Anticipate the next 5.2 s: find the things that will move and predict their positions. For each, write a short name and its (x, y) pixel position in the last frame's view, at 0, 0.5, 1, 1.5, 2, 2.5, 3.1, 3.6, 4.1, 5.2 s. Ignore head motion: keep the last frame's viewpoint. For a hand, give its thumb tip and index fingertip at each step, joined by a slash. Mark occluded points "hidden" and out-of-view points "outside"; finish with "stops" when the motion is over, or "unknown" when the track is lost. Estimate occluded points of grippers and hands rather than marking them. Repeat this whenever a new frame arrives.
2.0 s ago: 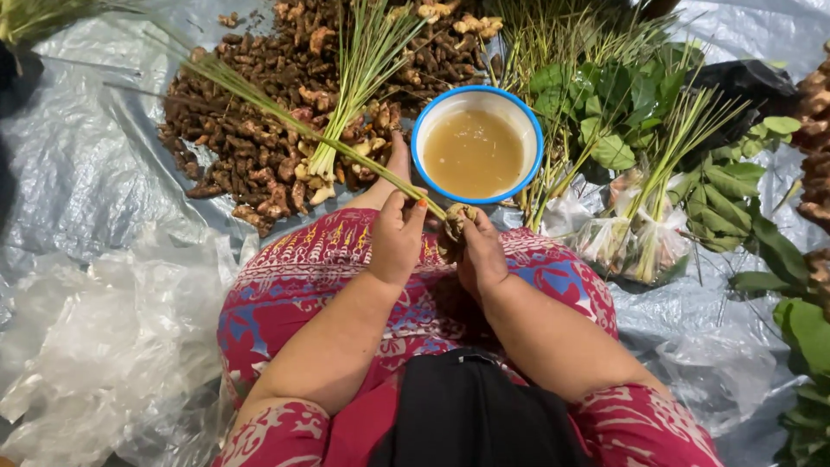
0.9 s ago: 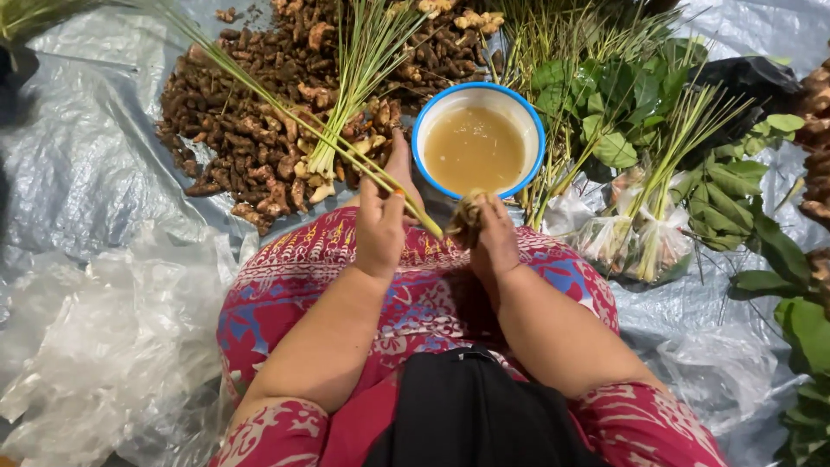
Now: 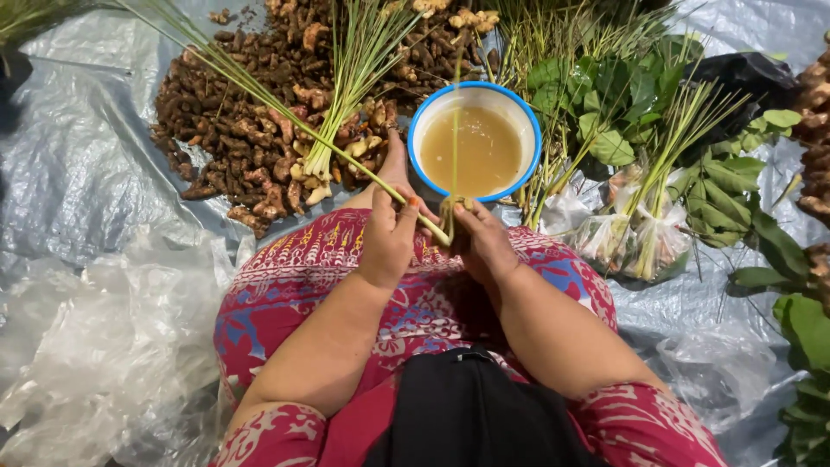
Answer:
lemongrass stalk: (318, 137) (297, 269) (320, 150) (337, 144) (298, 145) (396, 138) (502, 140) (478, 140) (471, 117) (475, 221)
brown wiping rag: (455, 221) (475, 214) (571, 186) (438, 210) (441, 234) (429, 227) (472, 208) (455, 206) (466, 190) (572, 164)
thin lemongrass sheath strip: (455, 143) (485, 128) (584, 137) hidden hidden hidden hidden hidden hidden hidden
left hand: (412, 199)/(411, 196) (436, 235)/(433, 234) (392, 193)/(402, 193) (415, 192)/(415, 190) (373, 186)/(377, 186) (421, 199)/(419, 199) (456, 231)/(453, 242) (451, 230)/(452, 228) (438, 225)/(440, 228) (358, 303)/(361, 312)
right hand: (450, 207)/(445, 203) (467, 196)/(469, 202) (571, 166)/(572, 173) (431, 234)/(435, 207) (427, 241)/(423, 234) (419, 240)/(413, 210) (476, 190)/(475, 190) (470, 184)/(452, 178) (470, 196)/(472, 172) (584, 156)/(594, 143)

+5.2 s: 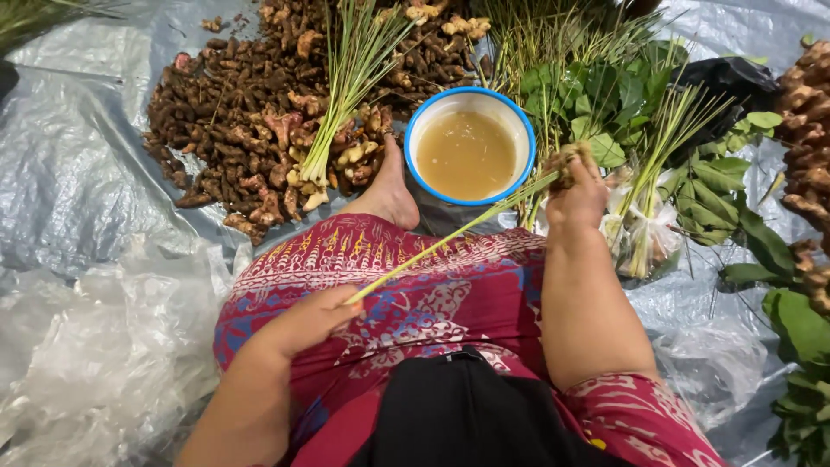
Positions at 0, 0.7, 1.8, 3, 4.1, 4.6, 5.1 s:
lemongrass stalk: (473, 223) (470, 159) (494, 161) (276, 104) (339, 97) (346, 100) (345, 104)
brown wiping rag: (565, 166) (433, 218) (462, 201) (412, 252) (437, 228) stops
left hand: (360, 307)/(363, 316) (429, 252)/(432, 258) (429, 258)/(436, 257) (314, 149)/(325, 152) (318, 124)/(319, 121) (317, 130)/(323, 124) (313, 141)/(315, 140)
right hand: (577, 159)/(586, 146) (435, 217)/(431, 199) (467, 190)/(468, 179) (407, 263)/(399, 254) (436, 226)/(430, 222) (437, 221)/(432, 218) (432, 216)/(428, 213)

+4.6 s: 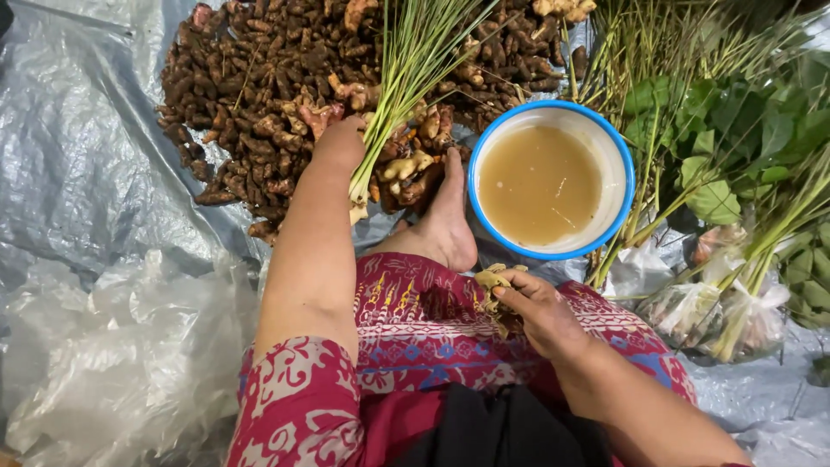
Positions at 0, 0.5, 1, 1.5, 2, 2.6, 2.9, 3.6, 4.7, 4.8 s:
brown wiping rag: (494, 293) (493, 289) (492, 287) (496, 286) (662, 218) hidden hidden hidden (616, 264) (595, 284)
sprig of broad green leaves: (724, 145) (724, 145) (724, 145) (724, 145) (724, 145) (715, 141) (747, 127) (742, 133) (757, 152) (757, 152)
left hand: (358, 140)/(366, 130) (351, 147)/(353, 143) (361, 149)/(361, 141) (388, 137)/(381, 112) (486, 227)/(500, 215) (472, 234)/(479, 225) (478, 245)/(484, 236) (484, 248)/(491, 237) (512, 264)/(516, 253) (528, 274)/(532, 266)
right hand: (493, 285)/(488, 277) (490, 282)/(484, 274) (487, 280)/(482, 274) (490, 278)/(484, 269) (658, 207)/(656, 199) (620, 174)/(634, 152) (674, 172)/(691, 160) (685, 189)/(684, 201) (637, 233)/(626, 234) (599, 259)/(600, 260)

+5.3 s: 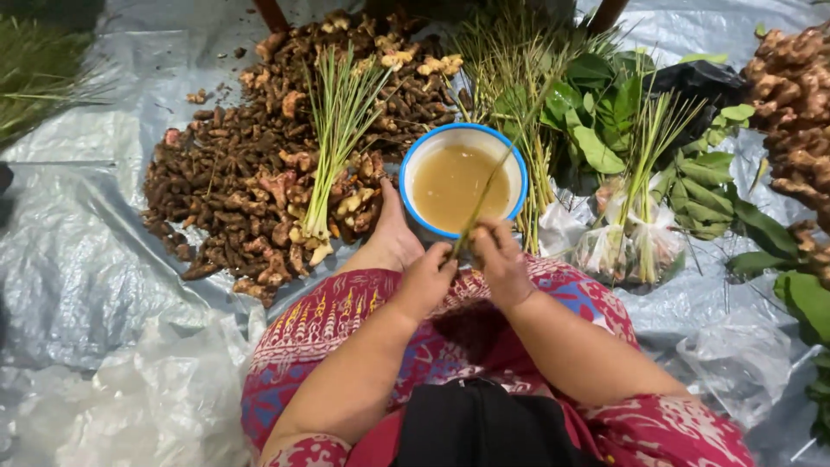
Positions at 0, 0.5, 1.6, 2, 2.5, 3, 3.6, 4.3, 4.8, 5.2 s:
brown wiping rag: (472, 246) (448, 257) (534, 213) (548, 204) (446, 262) (483, 233) (571, 197) (457, 241) (434, 253) (395, 282)
lemongrass stalk: (499, 166) (448, 193) (494, 244) (403, 218) (466, 213) (485, 226) (396, 251) (413, 162) (396, 165) (390, 169)
left hand: (457, 263)/(457, 249) (440, 275)/(439, 257) (402, 323)/(410, 314) (373, 313)/(385, 305) (426, 286)/(432, 284) (420, 306)/(424, 307) (350, 315)/(363, 320) (417, 260)/(427, 263) (391, 256)/(402, 259) (385, 258)/(395, 263)
right hand: (477, 232)/(474, 227) (451, 263)/(453, 231) (538, 192)/(543, 197) (560, 184)/(560, 192) (443, 251)/(441, 240) (495, 213)/(493, 217) (597, 182)/(582, 176) (451, 254)/(455, 223) (464, 229)/(469, 231) (471, 234)/(468, 209)

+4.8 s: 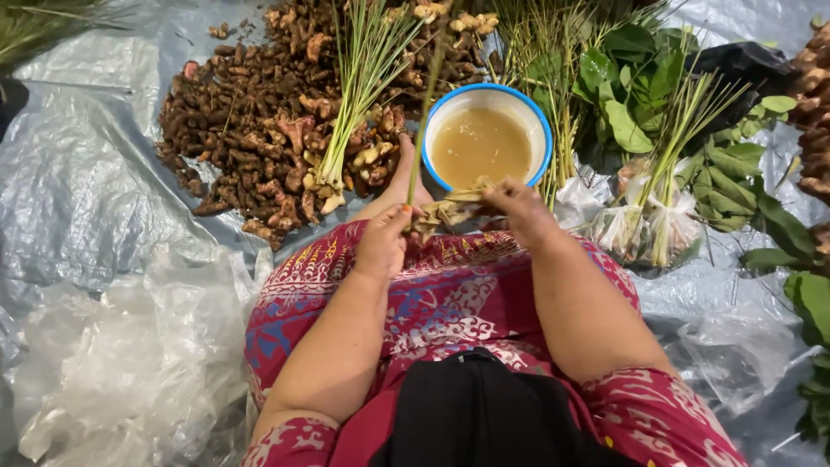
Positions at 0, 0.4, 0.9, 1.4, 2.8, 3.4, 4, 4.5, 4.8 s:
brown wiping rag: (451, 210) (412, 231) (465, 220) (456, 216) (566, 170) (525, 177) (461, 215) (468, 217) (479, 214)
lemongrass stalk: (425, 114) (420, 115) (427, 123) (472, 167) (518, 204) (482, 177) (470, 180) (481, 180) (489, 187)
left hand: (409, 207)/(419, 212) (405, 206)/(413, 213) (409, 211)/(414, 217) (430, 237)/(430, 240) (438, 267)/(429, 271) (411, 248)/(408, 247) (423, 252)/(416, 255) (430, 262)/(422, 262) (435, 264)/(426, 267)
right hand: (484, 190)/(488, 194) (491, 195)/(491, 170) (478, 204)/(469, 212) (475, 199)/(467, 193) (591, 153)/(578, 151) (551, 165)/(553, 157) (465, 208)/(468, 196) (473, 196)/(474, 194) (487, 191)/(489, 190)

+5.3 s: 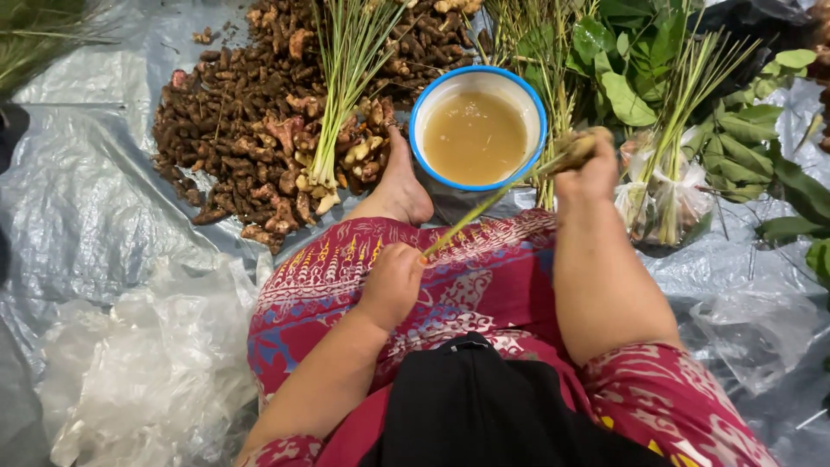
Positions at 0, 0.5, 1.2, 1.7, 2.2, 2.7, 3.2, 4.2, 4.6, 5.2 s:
brown wiping rag: (575, 152) (435, 206) (448, 214) (446, 223) (441, 221) (445, 216) (446, 224) (584, 150) (576, 137) (422, 220)
lemongrass stalk: (506, 191) (449, 163) (411, 154) (413, 161) (412, 170) (408, 185) (420, 170) (364, 189) (361, 182) (387, 185)
left hand: (423, 259)/(420, 264) (427, 239)/(431, 254) (423, 210)/(424, 199) (422, 205)/(423, 194) (422, 207)/(421, 205) (413, 203)/(413, 203) (425, 207)/(421, 206) (370, 198)/(370, 190) (384, 204)/(382, 202) (413, 218)/(408, 211)
right hand: (593, 134)/(588, 135) (445, 206)/(437, 188) (440, 221)/(439, 201) (436, 224)/(432, 211) (430, 228)/(428, 213) (433, 222)/(432, 205) (435, 222)/(432, 214) (583, 133)/(587, 134) (564, 131)/(565, 128) (413, 228)/(414, 201)

